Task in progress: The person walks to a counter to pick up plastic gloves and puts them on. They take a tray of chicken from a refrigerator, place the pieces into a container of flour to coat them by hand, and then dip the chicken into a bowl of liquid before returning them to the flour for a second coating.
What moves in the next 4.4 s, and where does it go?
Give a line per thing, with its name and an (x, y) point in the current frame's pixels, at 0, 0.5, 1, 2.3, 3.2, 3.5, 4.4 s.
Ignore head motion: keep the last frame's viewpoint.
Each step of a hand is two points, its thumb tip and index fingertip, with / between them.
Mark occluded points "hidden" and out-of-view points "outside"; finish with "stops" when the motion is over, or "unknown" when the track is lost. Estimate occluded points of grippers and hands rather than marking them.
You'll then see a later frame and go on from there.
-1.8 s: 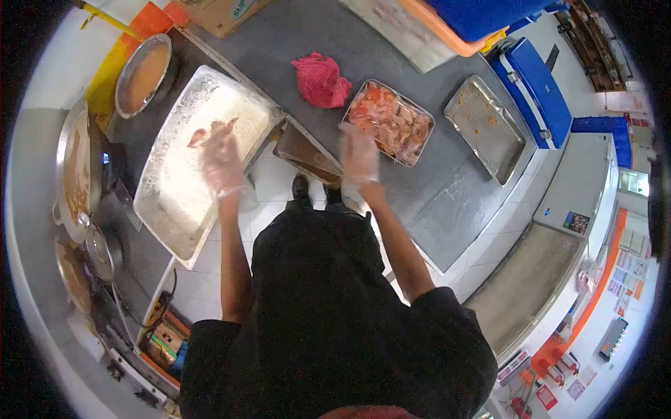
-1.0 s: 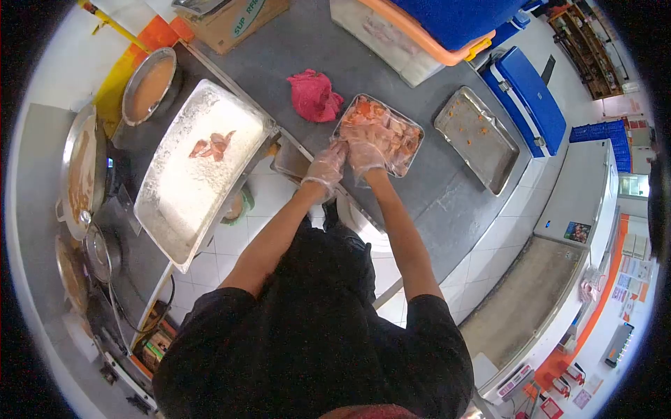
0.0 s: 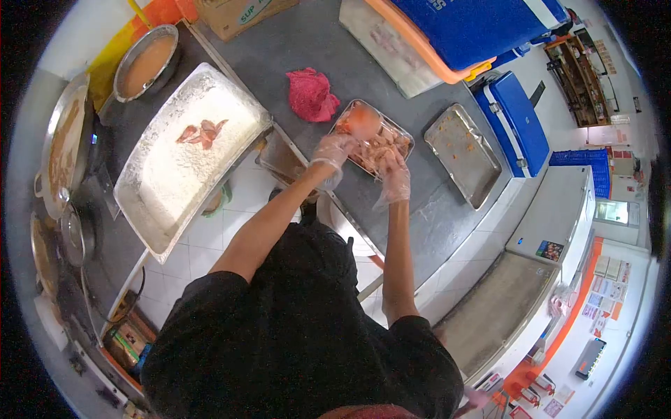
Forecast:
metal tray of raw chicken with plastic wrap: (372, 140) (370, 140) (370, 140) (371, 134) (370, 127) stops
left hand: (356, 143)/(351, 138) (277, 111)/(278, 107) (244, 140)/(241, 132) (353, 147)/(348, 147) (350, 150)/(348, 152) (352, 149)/(349, 151) (351, 156)/(353, 148)
right hand: (387, 155)/(388, 147) (287, 116)/(286, 102) (348, 163)/(350, 151) (365, 147)/(388, 139) (371, 133)/(385, 120) (374, 147)/(374, 131) (412, 145)/(408, 138)

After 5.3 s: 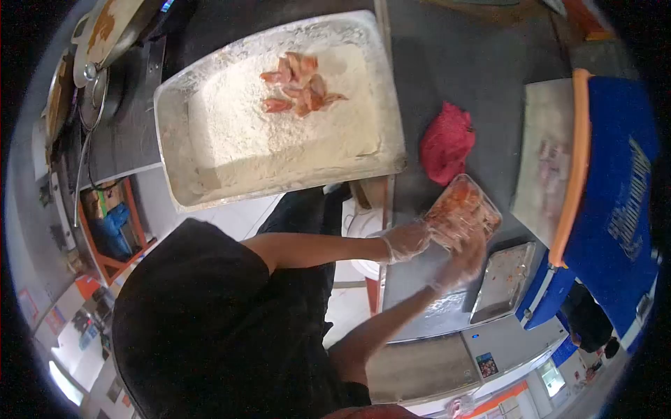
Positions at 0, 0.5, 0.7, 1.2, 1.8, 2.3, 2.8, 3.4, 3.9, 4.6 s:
metal tray of raw chicken with plastic wrap: (462, 215) (464, 219) (453, 236) (374, 336) (320, 396) (305, 412) (294, 411) (265, 405) (249, 391) hidden
glass refrigerator door: hidden hidden hidden outside outside outside outside (217, 416) (207, 393) (207, 390)
left hand: (426, 245)/(427, 237) (455, 195)/(446, 193) (445, 211)/(441, 205) (387, 321)/(385, 309) (326, 394)/(323, 390) (318, 412)/(313, 407) (303, 418)/(301, 412) (274, 411)/(271, 406) (254, 393)/(253, 389) (251, 399)/(250, 397)
right hand: (475, 245)/(482, 234) (478, 250)/(469, 252) (453, 270)/(446, 267) (365, 355)/(362, 346) (304, 401)/(306, 396) outside/(277, 417) outside (223, 408)/(224, 407) (198, 401)/(195, 401) (199, 398)/(198, 399)

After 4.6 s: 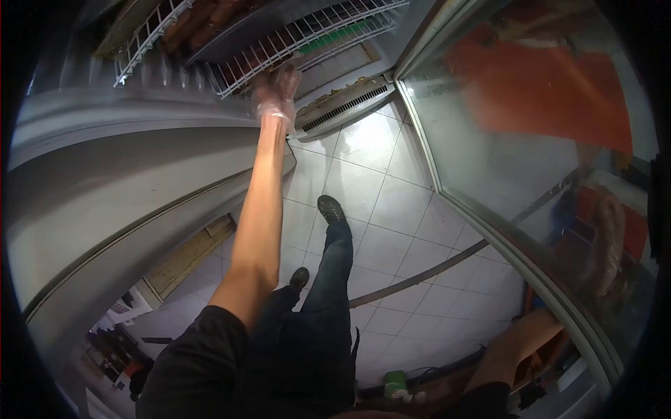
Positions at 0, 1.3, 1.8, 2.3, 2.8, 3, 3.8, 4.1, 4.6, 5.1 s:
left hand: (261, 67)/(273, 60) outside outside outside outside outside outside outside outside outside
right hand: (593, 220)/(606, 197) outside outside outside outside outside outside outside outside outside

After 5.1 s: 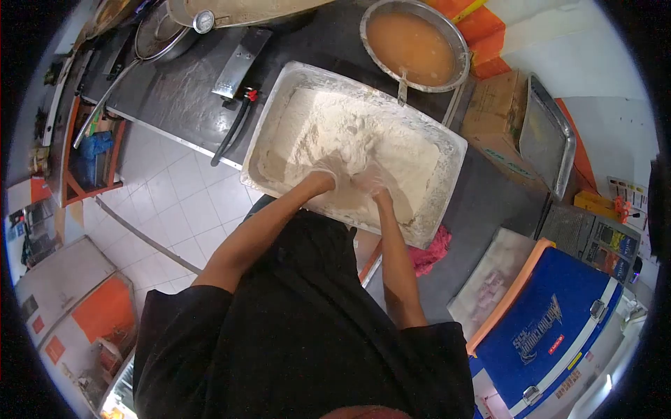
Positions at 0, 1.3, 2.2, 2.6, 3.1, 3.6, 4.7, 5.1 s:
raw chicken pieces: (352, 149) hidden (333, 140) (354, 155) (360, 135) (362, 142) (365, 152) (357, 151)
left hand: (345, 180)/(337, 163) (332, 154)/(331, 147) (322, 145)/(315, 145) (345, 154)/(344, 147) (288, 167)/(282, 160) (287, 158)/(282, 157) (344, 154)/(341, 153) (335, 150)/(336, 147)
right hand: (352, 174)/(362, 156) (366, 176)/(373, 158) (341, 143)/(354, 128) (361, 156)/(367, 140) (347, 140)/(355, 126) (354, 145)/(373, 123) (377, 165)/(382, 157) (387, 165)/(388, 152)

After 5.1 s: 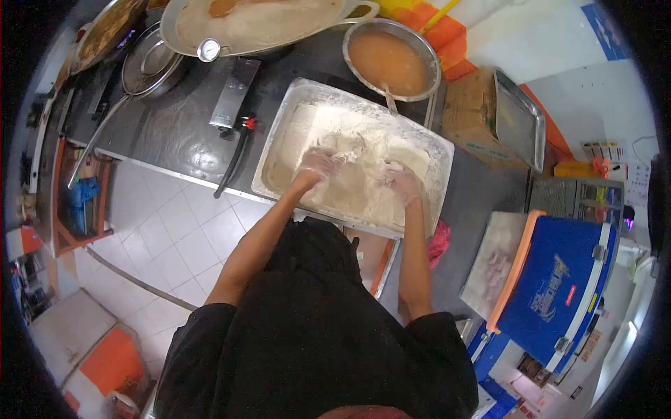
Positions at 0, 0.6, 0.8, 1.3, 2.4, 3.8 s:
raw chicken pieces: (359, 163) (347, 150) (359, 145) (357, 143) (392, 174) hidden
left hand: (340, 164)/(339, 162) (329, 145)/(335, 140) (306, 155)/(301, 153) (305, 180)/(294, 176) (307, 159)/(294, 162) (304, 161)/(294, 162)
right hand: (386, 173)/(384, 161) (349, 154)/(372, 131) (346, 154)/(360, 133) (338, 150)/(352, 135) (392, 167)/(393, 156) (385, 80)/(392, 85)

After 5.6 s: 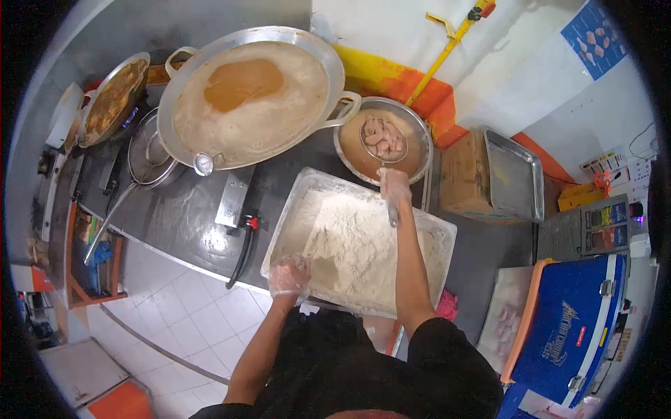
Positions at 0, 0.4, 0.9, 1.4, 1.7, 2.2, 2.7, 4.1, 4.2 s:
raw chicken pieces: (383, 137) (386, 136) (384, 145) (384, 146) (387, 207) (360, 251) stops
small metal strainer with handle: (384, 142) (389, 142) (388, 151) (387, 154) (387, 211) (418, 185) (408, 149) (386, 145) (392, 143)
left hand: (307, 261)/(297, 265) (305, 262)/(297, 262) (308, 264)/(296, 267) (306, 264)/(298, 265) (319, 251)/(319, 248) (333, 247)/(328, 246) (318, 262)/(308, 267) stops
right hand: (382, 176)/(381, 177) (381, 179)/(377, 177) (380, 182)/(375, 190) (387, 191)/(381, 193) (397, 268)/(397, 261) (419, 242)/(416, 240) (422, 176)/(425, 178) (392, 177)/(396, 181) (391, 175)/(394, 179)

